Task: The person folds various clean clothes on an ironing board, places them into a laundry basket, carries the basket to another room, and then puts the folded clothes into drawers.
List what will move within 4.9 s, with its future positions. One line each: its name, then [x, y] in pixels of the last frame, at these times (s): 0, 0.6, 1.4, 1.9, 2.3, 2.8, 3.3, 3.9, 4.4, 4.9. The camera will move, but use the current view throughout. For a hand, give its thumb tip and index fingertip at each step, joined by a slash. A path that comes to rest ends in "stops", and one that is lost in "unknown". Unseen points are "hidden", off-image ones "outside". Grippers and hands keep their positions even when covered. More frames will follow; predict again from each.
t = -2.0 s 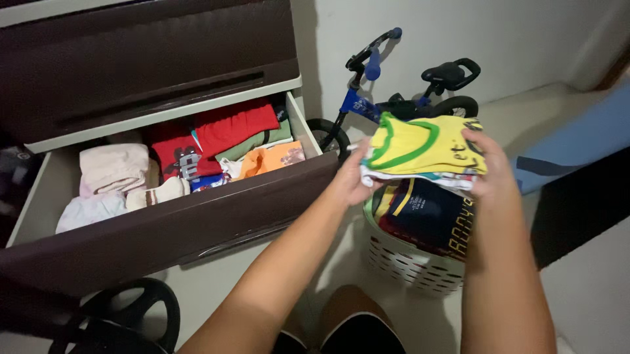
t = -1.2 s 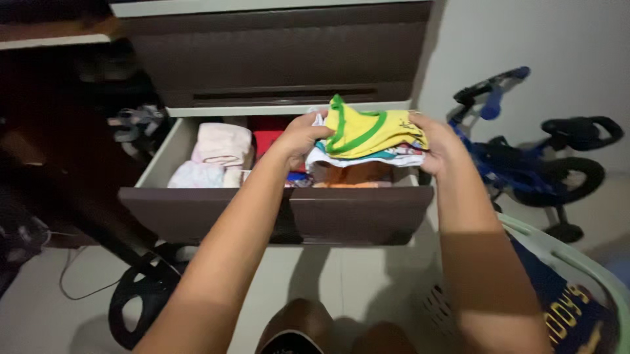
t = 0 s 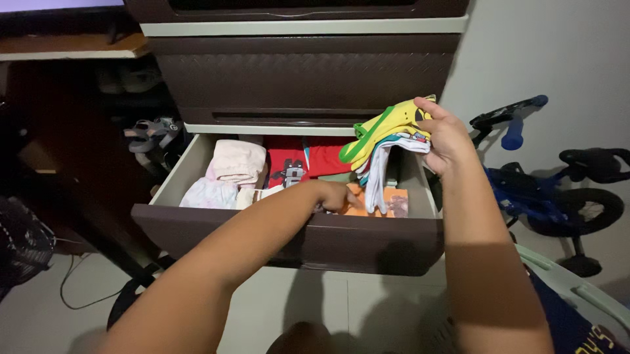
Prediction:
stack of folded clothes with yellow green-trimmed top: [390, 143] [364, 129] [364, 198] [363, 198] [366, 200] [361, 199] [354, 203] [355, 197] stops
folded plain red garment: [327, 159] [327, 159] [327, 159] [327, 159] [327, 159] [327, 159] [327, 159] [346, 156] [349, 153] [344, 152]
left hand: [341, 210]/[357, 206] [314, 130]/[349, 157] [330, 207]/[340, 192] [324, 212]/[325, 204] [358, 197]/[350, 195] [329, 209]/[334, 196] [333, 223]/[333, 213] [320, 171]/[310, 168] [327, 137]/[328, 141] [317, 138]/[316, 136]
right hand: [416, 120]/[412, 101] [401, 125]/[398, 97] [395, 204]/[389, 194] [396, 213]/[399, 199] [399, 207]/[395, 188] [390, 212]/[384, 194] [376, 216]/[372, 203] [376, 144]/[384, 148] [380, 135]/[382, 137] [380, 127]/[382, 121]

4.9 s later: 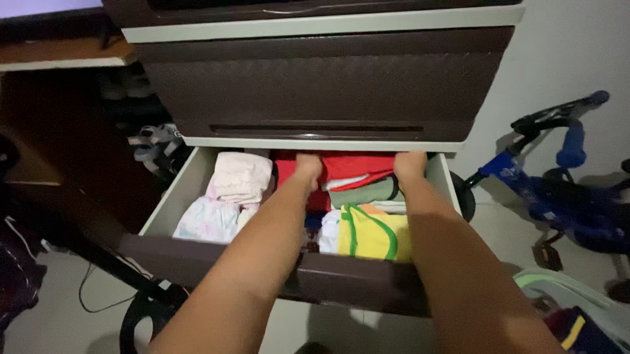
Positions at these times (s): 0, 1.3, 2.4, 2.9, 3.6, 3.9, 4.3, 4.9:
folded plain red garment: [358, 168] [358, 169] [364, 176] [378, 175] stops
stack of folded shirts with navy lettered top: [586, 336] [586, 336] [586, 336] [586, 336] [586, 336] [586, 336] outside outside
left hand: [325, 160]/[323, 156] [336, 155]/[326, 158] [356, 170]/[344, 169] [369, 198]/[371, 159] [460, 267]/[455, 217] outside outside outside
right hand: [402, 150]/[404, 141] [392, 155]/[407, 158] [389, 169]/[398, 166] [379, 179]/[397, 159] [456, 277]/[447, 253] outside outside outside

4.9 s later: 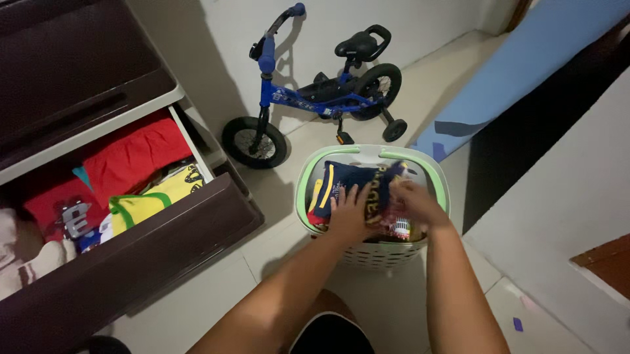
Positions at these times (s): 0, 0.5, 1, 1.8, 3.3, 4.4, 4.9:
stack of folded shirts with navy lettered top: [358, 193] [359, 186] [362, 186] [224, 223] outside outside outside
left hand: [383, 229]/[366, 184] [364, 209]/[361, 177] [357, 213]/[347, 195] [209, 219]/[229, 200] outside outside outside
right hand: [393, 188]/[390, 193] [408, 185]/[390, 196] [379, 185]/[375, 181] [301, 266]/[247, 248] outside outside [0, 213]/outside

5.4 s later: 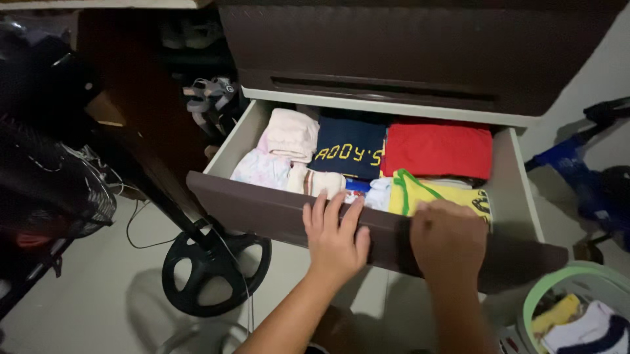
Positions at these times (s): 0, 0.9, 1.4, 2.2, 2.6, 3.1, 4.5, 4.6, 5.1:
brown plastic drawer: [374, 234] [378, 211] [377, 140] [371, 145] stops
brown plastic drawer: [352, 227] [352, 227] [352, 227] [358, 196] [365, 203] [349, 272] [359, 280] stops
white DKNY shirt: [591, 332] [591, 332] [591, 332] [591, 332] [591, 332] [591, 332] outside outside outside
left hand: [367, 229]/[359, 203] [406, 181]/[378, 171] [397, 140]/[378, 102] [347, 182]/[361, 182] [339, 207]/[358, 204] [321, 272]/[341, 259] outside outside outside
right hand: [416, 212]/[425, 215] [409, 177]/[437, 180] [402, 138]/[423, 107] [401, 208]/[402, 184] [407, 208]/[413, 181] [396, 290]/[403, 267] outside outside outside

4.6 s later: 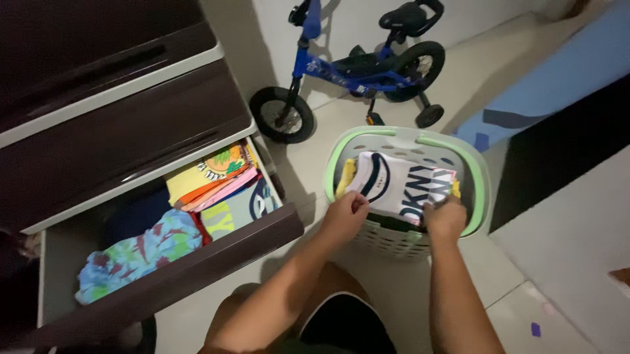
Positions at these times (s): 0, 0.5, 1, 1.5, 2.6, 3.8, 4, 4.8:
white DKNY shirt: [404, 187] [368, 167] [221, 187] [231, 211] [237, 217] [212, 201] [182, 174] [231, 216]
left hand: [367, 205]/[364, 204] [322, 180]/[325, 186] [162, 194]/[145, 177] [181, 211]/[181, 208] [179, 215]/[183, 207] [129, 191]/[131, 178] [97, 156]/[102, 147] [183, 222]/[182, 219]
right hand: [427, 205]/[446, 202] [359, 152]/[356, 152] [204, 169]/[204, 139] [221, 194]/[221, 192] [227, 195]/[230, 194] [187, 187]/[190, 174] [142, 174]/[140, 167] [208, 185]/[206, 181]

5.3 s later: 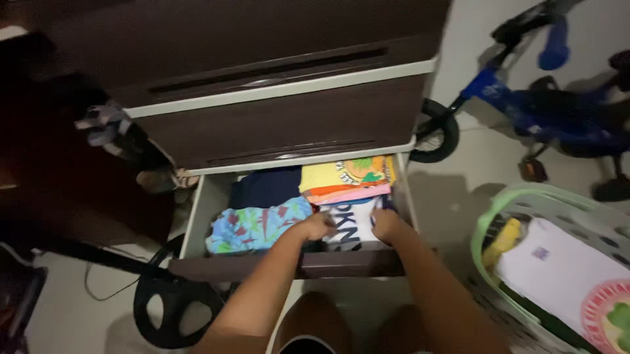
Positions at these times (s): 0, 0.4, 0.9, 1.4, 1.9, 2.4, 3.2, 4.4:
white school shirt with clover logo: [571, 280] [571, 280] outside outside outside outside [357, 222] [340, 221]
left hand: [337, 233]/[337, 225] [464, 233]/[465, 220] [629, 326]/[629, 310] outside/[629, 310] [601, 315]/[598, 297] [540, 268]/[532, 264] [319, 215]/[308, 198] [327, 224]/[328, 217]
right hand: [373, 218]/[373, 212] [532, 253]/[531, 248] outside outside outside outside [397, 217]/[415, 183] [365, 202]/[368, 199]

